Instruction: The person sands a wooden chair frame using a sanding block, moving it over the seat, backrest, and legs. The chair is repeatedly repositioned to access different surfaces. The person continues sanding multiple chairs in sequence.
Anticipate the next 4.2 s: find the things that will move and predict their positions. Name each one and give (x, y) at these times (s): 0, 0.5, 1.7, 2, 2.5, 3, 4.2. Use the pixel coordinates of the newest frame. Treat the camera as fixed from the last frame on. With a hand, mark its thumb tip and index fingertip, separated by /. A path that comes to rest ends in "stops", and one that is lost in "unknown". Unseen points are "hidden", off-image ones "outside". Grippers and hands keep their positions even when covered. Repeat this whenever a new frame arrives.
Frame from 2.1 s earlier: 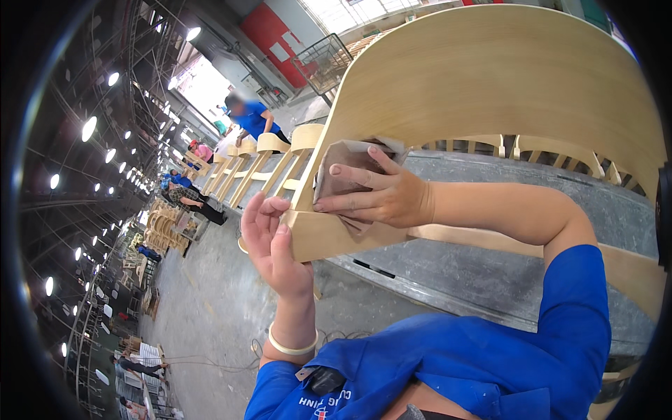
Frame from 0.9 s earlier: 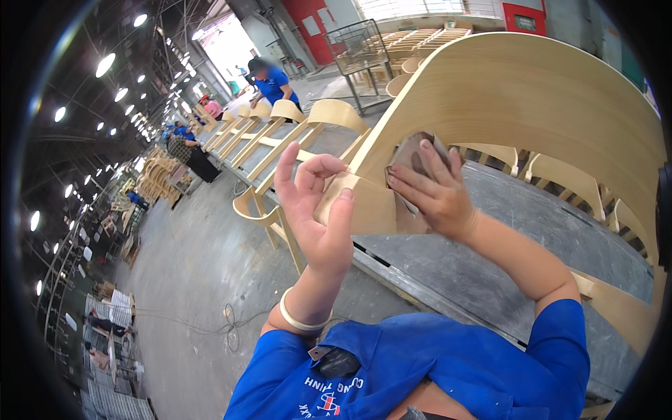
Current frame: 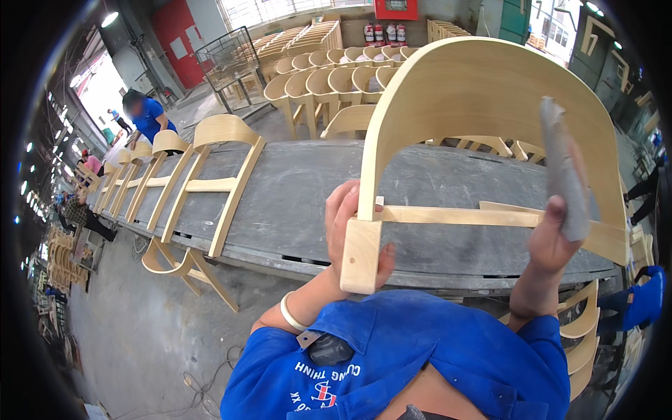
wooden chair frame with curved backrest: (488, 100) (495, 118) (486, 126) (487, 127) (495, 54) (477, 55) (495, 60)
gray folded sandpaper: (564, 170) (614, 123) (598, 131) (598, 132) (499, 115) (433, 116) (437, 106)
left hand: (387, 241)/(366, 190) (400, 252)/(368, 200) (408, 269)/(374, 216) (410, 271)/(381, 219) (440, 113)/(402, 80) (420, 95)/(409, 88) (409, 72)/(405, 77)
right hand: (560, 192)/(559, 143) (605, 126)/(612, 104) (589, 129)/(598, 108) (588, 129)/(595, 108) (506, 115)/(499, 110) (423, 98)/(421, 93) (375, 230)/(370, 222)

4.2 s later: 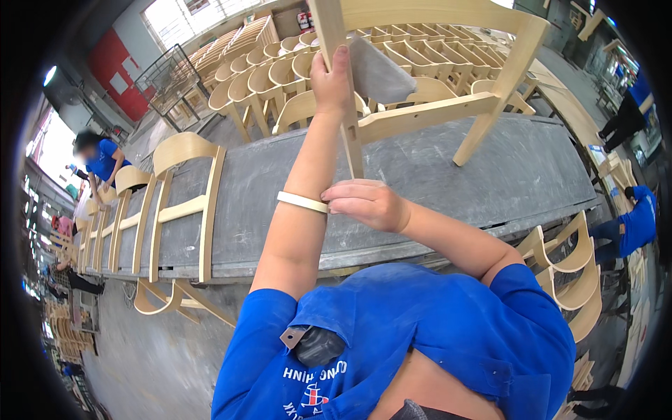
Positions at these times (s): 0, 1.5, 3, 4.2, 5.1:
wooden chair frame with curved backrest: (430, 16) (420, 8) (428, 5) (482, 36) (485, 26)
gray folded sandpaper: (378, 73) (362, 67) (437, 118) hidden (438, 137)
small piece of masking tape: hidden hidden (461, 1) (466, 148) (408, 123)
left hand: (342, 46)/(340, 53) (318, 46)/(327, 53) (422, 115)/(386, 92) (437, 201)/(415, 150) (429, 164)/(389, 123)
right hand: (342, 213)/(335, 206) (338, 202)/(334, 193) outside/(481, 4) (467, 161)/(514, 165) (431, 156)/(429, 148)

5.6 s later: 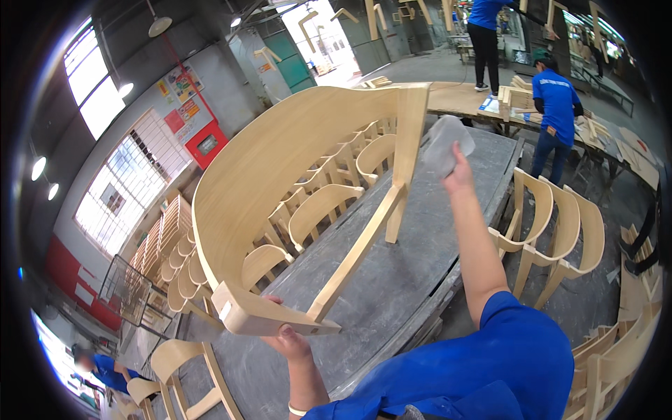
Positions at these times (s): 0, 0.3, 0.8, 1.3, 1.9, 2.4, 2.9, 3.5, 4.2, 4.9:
wooden chair frame with curved backrest: (284, 152) (288, 161) (264, 180) (218, 215) (179, 261) (241, 263) (235, 286) (237, 258) (243, 211) (238, 212)
gray folded sandpaper: (446, 145) (436, 151) (426, 203) (388, 270) (385, 273) (408, 272) (396, 299) (394, 261) (377, 231) (378, 214)
small piece of masking tape: (225, 311) (240, 336) (164, 369) hidden hidden hidden hidden hidden hidden hidden
left hand: (285, 329)/(275, 302) (304, 322)/(273, 312) (209, 368)/(204, 344) (151, 323)/(156, 313) (121, 260)/(105, 258) (139, 280)/(145, 300) (136, 278)/(143, 288) (205, 195)/(201, 204) (226, 148)/(216, 173) (230, 140)/(221, 164)
right hand: (455, 140)/(444, 136) (441, 137)/(427, 134) (419, 186)/(399, 185) (409, 245)/(384, 239) (398, 262)/(375, 247) (397, 278)/(382, 269) (394, 296)/(378, 296) (385, 264)/(372, 269) (384, 261)/(362, 226) (372, 243)/(367, 215)

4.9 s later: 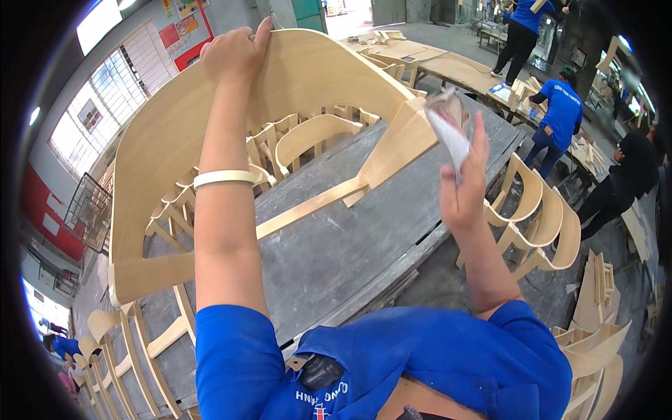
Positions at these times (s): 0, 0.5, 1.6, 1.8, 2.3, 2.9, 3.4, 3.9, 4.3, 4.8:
wooden chair frame with curved backrest: (252, 105) (262, 93) (287, 109) (292, 113) (276, 124) (283, 129) (293, 123) (266, 154) (244, 152) (227, 140)
gray folded sandpaper: (449, 128) (484, 174) (490, 187) (494, 199) (486, 222) (485, 229) (488, 215) hidden hidden hidden
right hand: (436, 155)/(434, 126) (475, 185)/(473, 152) (490, 203)/(480, 195) (493, 218)/(487, 197) (478, 239)/(470, 210) (488, 250)/(471, 222) (493, 230)/(475, 199) (467, 218)/(457, 191) (470, 198)/(464, 178) (471, 181)/(462, 165)

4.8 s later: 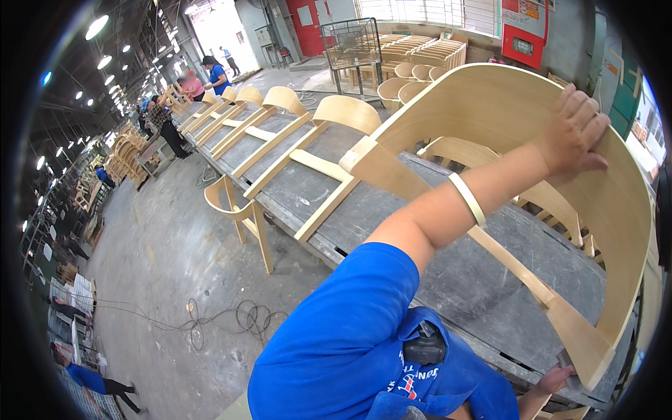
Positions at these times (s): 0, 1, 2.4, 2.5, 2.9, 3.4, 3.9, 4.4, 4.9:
wooden chair frame with curved backrest: (525, 131) (474, 66) (445, 36) (447, 34) (444, 45) (461, 62) (508, 119) (512, 168) (502, 158)
gray folded sandpaper: hidden (627, 163) (456, 218) (445, 222) (404, 243) (411, 245) (547, 215) (550, 241) (538, 217)
left hand: (605, 170)/(602, 122) (624, 187)/(592, 94) (385, 1)/(406, 5) (377, 5)/(395, 7) (356, 15)/(377, 16) (362, 12)/(390, 14) (397, 2)/(419, 23) (424, 2)/(424, 17) outside/(390, 2)
right hand: (572, 374)/(583, 359) (588, 176)/(595, 161) (464, 225)/(474, 193) (450, 225)/(463, 193) (412, 245)/(433, 204) (425, 245)/(423, 215) (560, 208)/(545, 185) (562, 228)/(558, 210) (554, 218)/(552, 200)

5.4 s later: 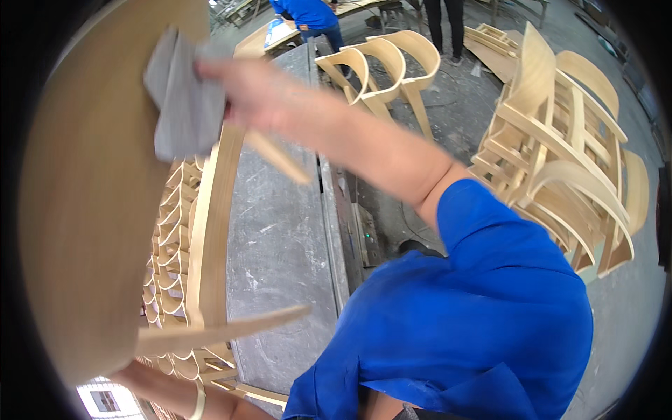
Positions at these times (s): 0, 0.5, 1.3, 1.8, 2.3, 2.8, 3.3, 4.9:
wooden chair frame with curved backrest: (100, 199) (306, 137) (377, 130) (383, 148) (386, 157) (387, 160) (388, 166) (348, 199)
gray folded sandpaper: (187, 97) (412, 34) hidden hidden hidden hidden hidden (366, 239)
small piece of masking tape: hidden hidden (324, 257) (348, 255) (360, 256) (366, 263) (364, 265) hidden
left hand: (74, 341)/(74, 308) (168, 197)/(187, 172) (309, 255)/(336, 251) (358, 250)/(354, 250) (370, 251)/(363, 250) (374, 257)/(369, 258) (369, 258)/(371, 259) (306, 418)/(310, 411)
right hand: (199, 62)/(190, 72) (413, 2)/(389, 1) (397, 130)/(387, 135) (394, 145)/(389, 149) (402, 151)/(397, 155) (401, 155)/(396, 160) (401, 157)/(393, 164) (359, 239)/(356, 233)

